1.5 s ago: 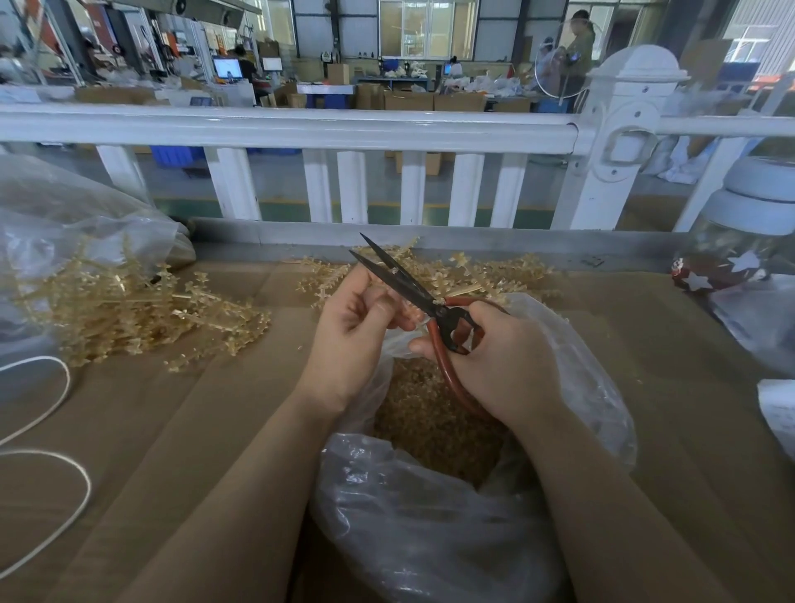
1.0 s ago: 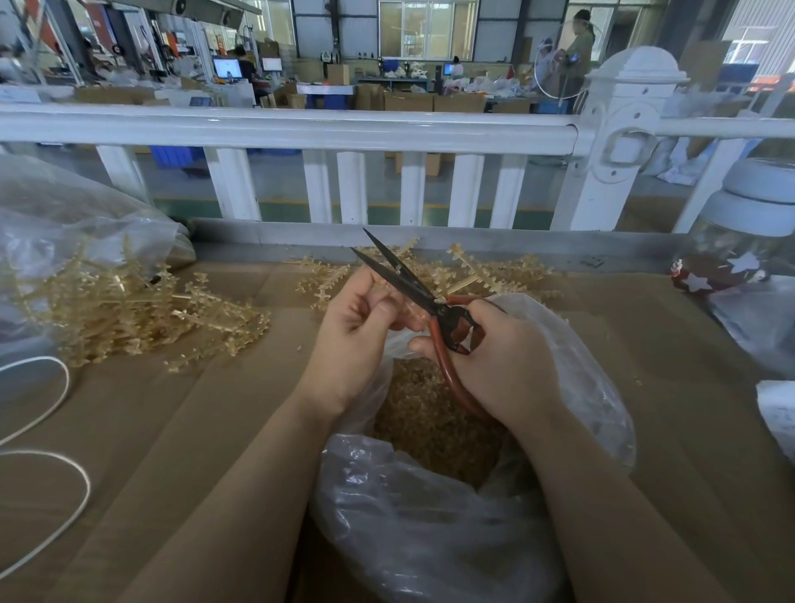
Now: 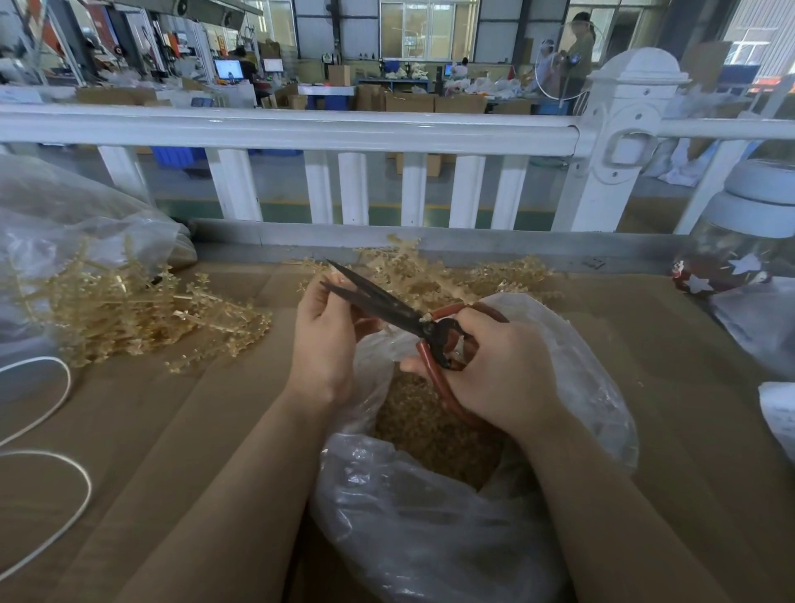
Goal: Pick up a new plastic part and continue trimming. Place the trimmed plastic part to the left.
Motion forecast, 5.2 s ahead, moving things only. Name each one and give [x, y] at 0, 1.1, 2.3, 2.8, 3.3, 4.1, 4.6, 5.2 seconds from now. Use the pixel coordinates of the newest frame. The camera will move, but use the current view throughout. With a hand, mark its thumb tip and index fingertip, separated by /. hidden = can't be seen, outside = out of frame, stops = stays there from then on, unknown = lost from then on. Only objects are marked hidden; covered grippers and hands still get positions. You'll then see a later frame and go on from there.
red-handled scissors: [427, 331] [485, 292] [455, 308] [452, 310] [468, 295] [529, 273] [529, 270] [517, 271]
golden plastic sprig: hidden hidden hidden [360, 303] [375, 264] [466, 303] [463, 307] [441, 317]
left hand: [345, 279]/[368, 287] [352, 282]/[360, 285] [333, 293]/[333, 301] [358, 305]/[349, 283] [354, 265]/[340, 259] [431, 300]/[399, 280] [448, 344]/[452, 331] [459, 339]/[455, 343]
right hand: [404, 353]/[432, 334] [468, 301]/[476, 325] [457, 321]/[464, 333] [455, 322]/[462, 338] [458, 309]/[462, 333] [482, 293]/[482, 303] [475, 291]/[467, 301] [469, 300]/[458, 293]

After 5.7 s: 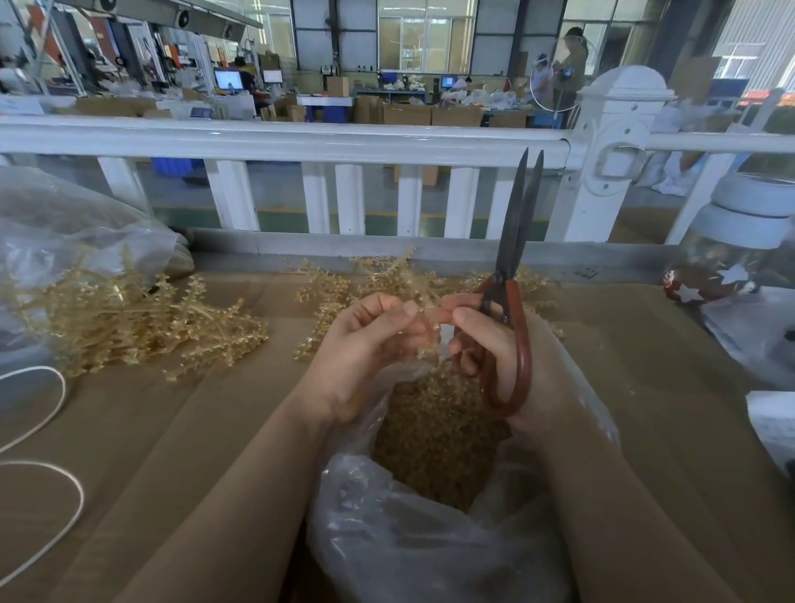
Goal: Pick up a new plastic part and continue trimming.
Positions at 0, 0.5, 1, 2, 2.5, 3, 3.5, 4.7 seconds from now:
red-handled scissors: [503, 281] [485, 291] [486, 291] [473, 292] [498, 278] [472, 291] [447, 307] [433, 324]
golden plastic sprig: [429, 316] [407, 315] [410, 314] [411, 301] [428, 329] [391, 279] [361, 274] [366, 277]
left hand: [418, 315]/[413, 319] [403, 313]/[370, 301] [414, 323]/[380, 297] [399, 301]/[364, 294] [427, 343]/[426, 359] [385, 294]/[407, 301] [374, 289]/[386, 287] [385, 304]/[391, 290]
right hand: [454, 312]/[446, 307] [448, 313]/[438, 328] [443, 318]/[437, 323] [435, 332]/[441, 325] [446, 315]/[454, 306] [441, 322]/[441, 323] [413, 332]/[438, 335] [409, 348]/[451, 350]

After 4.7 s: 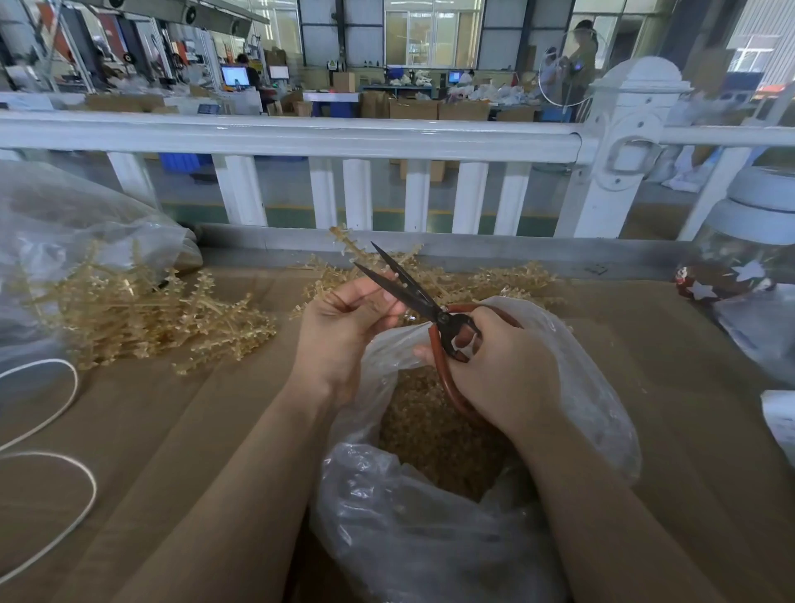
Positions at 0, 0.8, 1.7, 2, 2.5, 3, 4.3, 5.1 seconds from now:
red-handled scissors: [442, 320] [443, 319] [441, 318] [443, 320] [457, 298] [462, 293] [441, 321] [444, 317]
golden plastic sprig: [375, 271] [380, 273] [391, 280] [384, 276] [438, 347] [422, 316] [399, 298] [402, 300]
left hand: [395, 299]/[400, 285] [395, 302]/[406, 297] [403, 309]/[415, 304] [399, 303]/[402, 299] [453, 349]/[449, 336] [423, 292]/[391, 276] [383, 287]/[401, 294] [397, 293]/[409, 305]
right hand: [418, 343]/[460, 346] [419, 341]/[462, 340] [415, 344]/[452, 342] [414, 342]/[447, 342] [433, 326]/[445, 333] [435, 319]/[442, 325] [414, 347]/[452, 344] [418, 343]/[458, 345]

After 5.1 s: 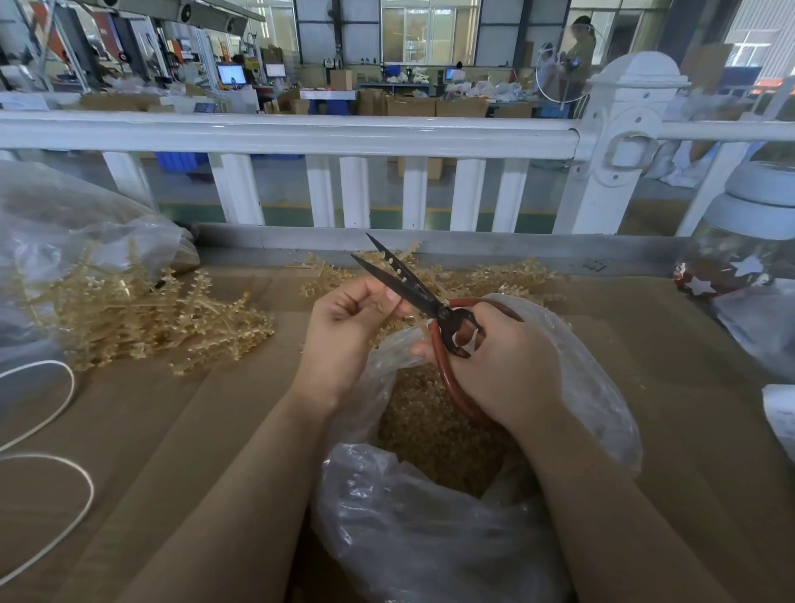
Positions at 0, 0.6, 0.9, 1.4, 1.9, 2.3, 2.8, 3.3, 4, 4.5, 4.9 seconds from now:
red-handled scissors: [442, 315] [443, 315] [442, 317] [442, 319] [442, 316] [441, 316] [439, 316] [467, 291] [502, 275] stops
golden plastic sprig: [400, 298] [401, 301] [398, 308] [395, 319] [396, 321] [398, 319] [397, 318] [412, 315] [435, 325] [432, 305] [433, 301]
left hand: [395, 291]/[407, 303] [392, 292]/[402, 295] [385, 298]/[389, 298] [381, 292]/[401, 292] [387, 292]/[407, 292] [388, 294]/[404, 299] [379, 291]/[401, 291] [389, 289]/[393, 297] [413, 288]/[425, 360] [433, 329]/[439, 322] [427, 318]/[429, 326]
right hand: [416, 341]/[457, 342] [416, 339]/[459, 343] [413, 344]/[443, 331] [415, 343]/[452, 335] [412, 342]/[448, 338] [418, 339]/[455, 347] [412, 340]/[447, 343] [440, 313]/[444, 342] [463, 302]/[462, 300] stops

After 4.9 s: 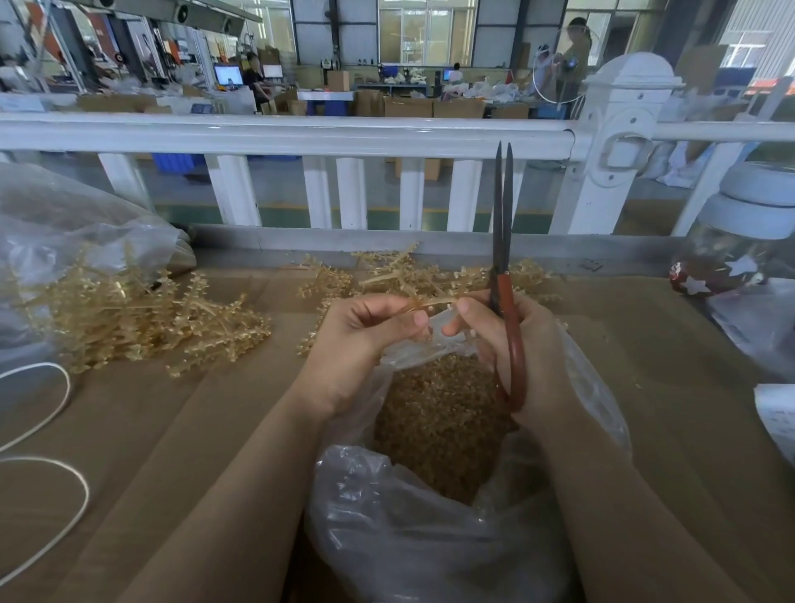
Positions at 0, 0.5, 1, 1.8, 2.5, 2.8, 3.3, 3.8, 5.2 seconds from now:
red-handled scissors: [501, 276] [484, 280] [500, 272] [439, 315] stops
golden plastic sprig: [430, 302] [436, 323] [419, 295] [381, 261] [366, 260] [362, 262] [366, 269] [371, 266] [382, 271]
left hand: [424, 319]/[426, 326] [443, 305]/[430, 276] [392, 284]/[397, 303] [378, 283]/[379, 265] [380, 289]/[376, 264] [378, 290]/[373, 266] [386, 295]/[387, 283] [381, 293]/[386, 285] [386, 302]/[389, 298]
right hand: [464, 300]/[462, 304] [443, 311]/[446, 308] [463, 298]/[460, 285] [409, 343]/[440, 322] [423, 332]/[452, 335] [415, 337]/[449, 334] [414, 332]/[458, 338] [415, 337]/[453, 343] [413, 341]/[454, 335]

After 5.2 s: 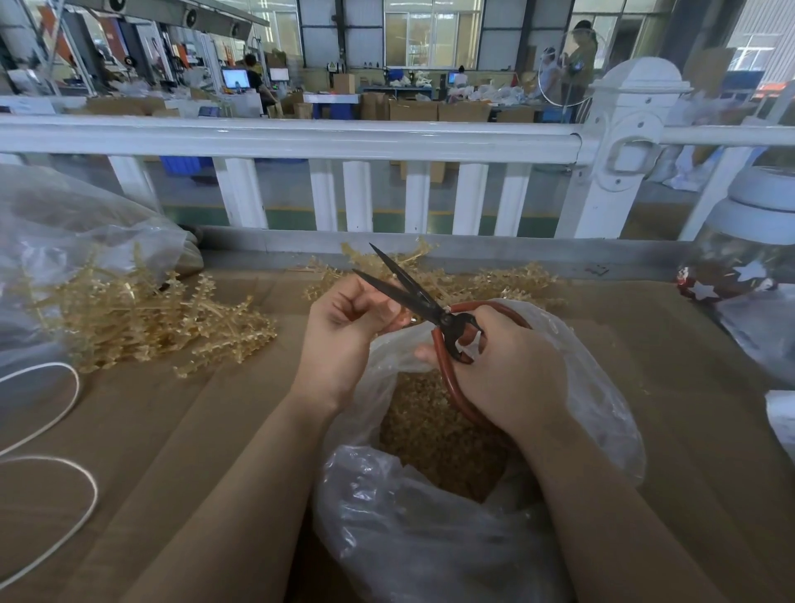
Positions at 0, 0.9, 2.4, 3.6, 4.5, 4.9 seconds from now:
golden plastic sprig: [388, 275] [393, 276] [419, 286] [406, 300] stops
right hand: [418, 344]/[459, 338] [418, 342]/[460, 349] [419, 331]/[443, 330] [419, 341]/[450, 333] [423, 342]/[457, 348] [416, 343]/[451, 343]

